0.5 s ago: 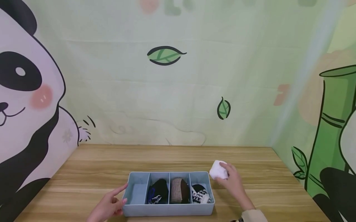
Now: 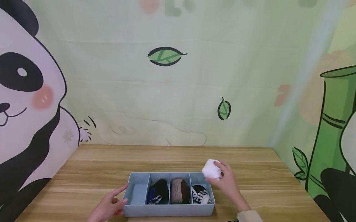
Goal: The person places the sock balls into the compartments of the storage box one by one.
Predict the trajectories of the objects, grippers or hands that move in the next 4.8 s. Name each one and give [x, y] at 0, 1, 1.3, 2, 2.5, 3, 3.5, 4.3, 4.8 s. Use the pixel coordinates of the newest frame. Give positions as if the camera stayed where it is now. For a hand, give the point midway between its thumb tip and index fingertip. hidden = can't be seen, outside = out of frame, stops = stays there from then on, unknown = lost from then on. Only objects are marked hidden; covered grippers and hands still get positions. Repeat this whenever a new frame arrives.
white sock ball: [211, 170] [187, 172] [181, 174] [172, 178] [167, 180] [161, 182] [154, 184] [141, 187] [137, 190]
right hand: [205, 166] [182, 168] [177, 169] [169, 173] [164, 176] [159, 178] [153, 179] [142, 182] [138, 184]

